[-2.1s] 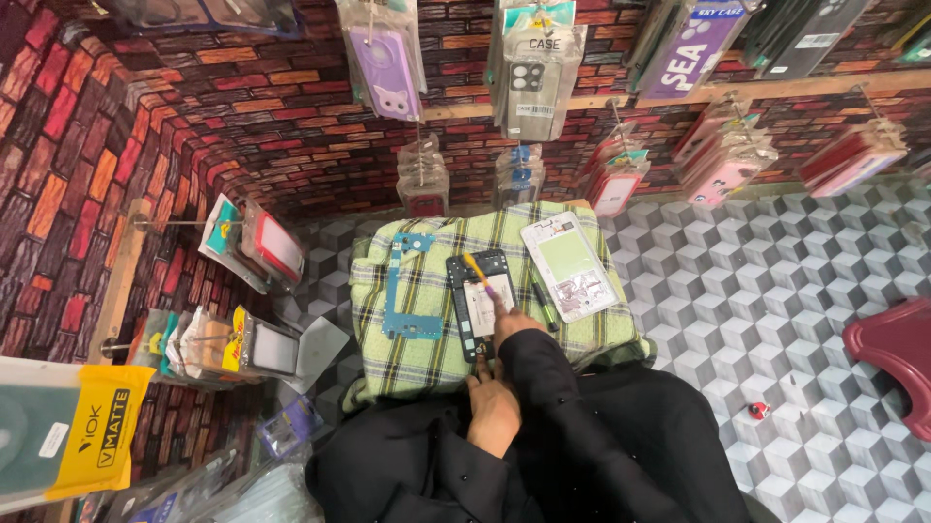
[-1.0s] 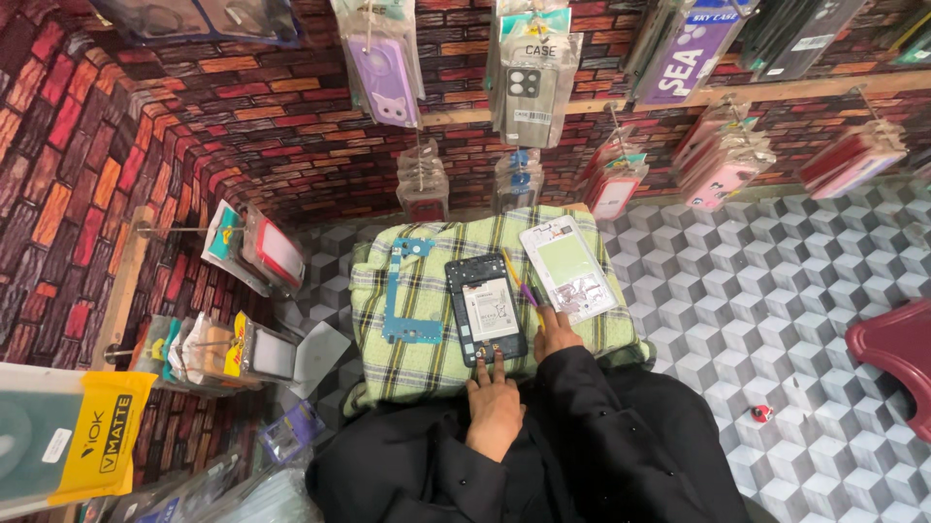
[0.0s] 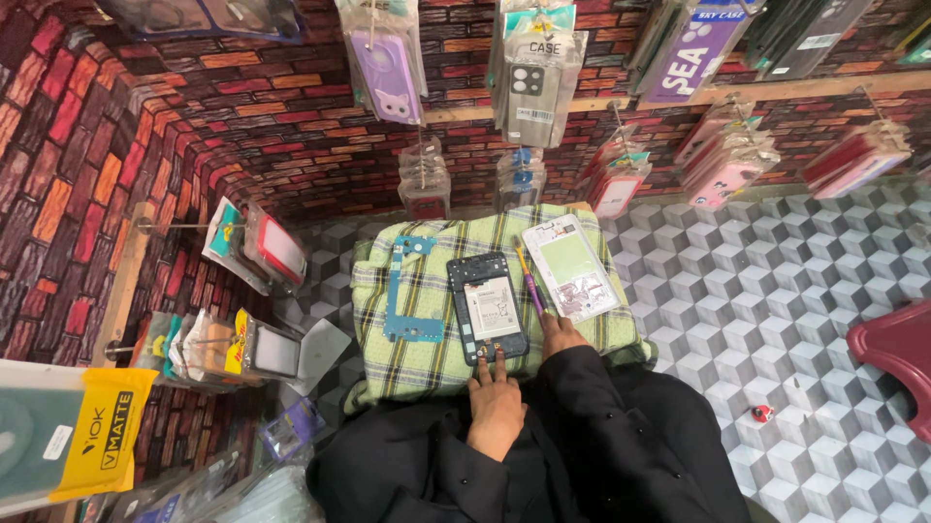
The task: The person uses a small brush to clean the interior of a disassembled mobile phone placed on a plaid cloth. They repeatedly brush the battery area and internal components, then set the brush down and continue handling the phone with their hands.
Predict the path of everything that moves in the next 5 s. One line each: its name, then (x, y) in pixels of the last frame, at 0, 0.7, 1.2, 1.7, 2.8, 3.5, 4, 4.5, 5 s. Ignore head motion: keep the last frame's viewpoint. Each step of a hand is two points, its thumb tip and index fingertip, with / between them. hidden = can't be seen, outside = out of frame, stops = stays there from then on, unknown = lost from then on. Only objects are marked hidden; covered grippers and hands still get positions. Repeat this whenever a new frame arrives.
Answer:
black screwdriver: (545, 301) (545, 351) (546, 345) (544, 350) (529, 352) (534, 335) (548, 327) (551, 337) (560, 357)
left hand: (522, 409)/(507, 381) (524, 410)/(510, 373) (526, 410)/(514, 372) (521, 416)/(506, 383) (516, 427)/(502, 380) (514, 394)/(510, 350) (497, 388)/(501, 337) (495, 396)/(504, 339) (505, 398)/(506, 346)
right hand: (548, 333)/(545, 314) (562, 360)/(554, 344) (556, 356)/(556, 343) (554, 360)/(555, 362) (535, 363)/(543, 375) (537, 345)/(551, 351) (561, 333)/(557, 326) (560, 344)/(559, 334) (549, 363)/(545, 346)

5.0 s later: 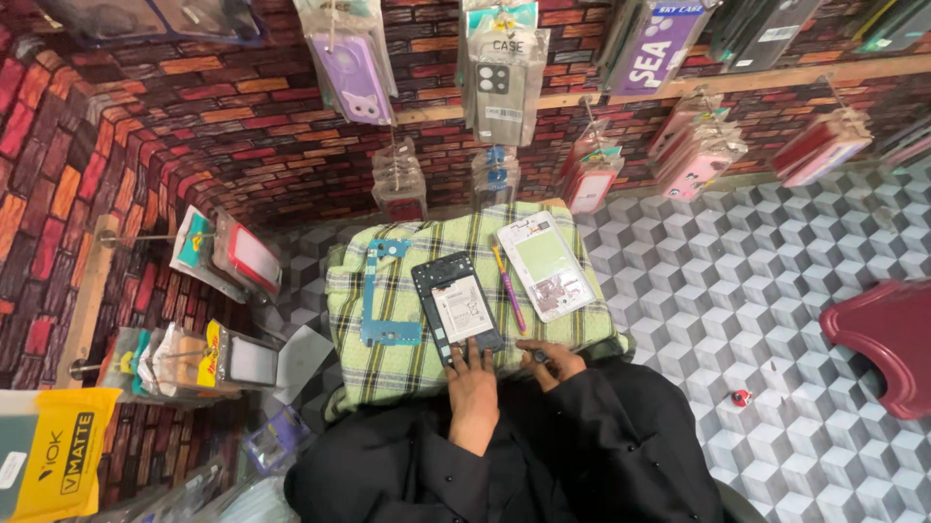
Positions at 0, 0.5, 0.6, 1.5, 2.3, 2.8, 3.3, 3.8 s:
right hand: (527, 362)/(523, 345) (520, 364)/(515, 346) (518, 371)/(512, 348) (514, 390)/(512, 358) (525, 386)/(519, 354) (523, 385)/(518, 358) (517, 388)/(510, 359) (516, 389)/(509, 359)

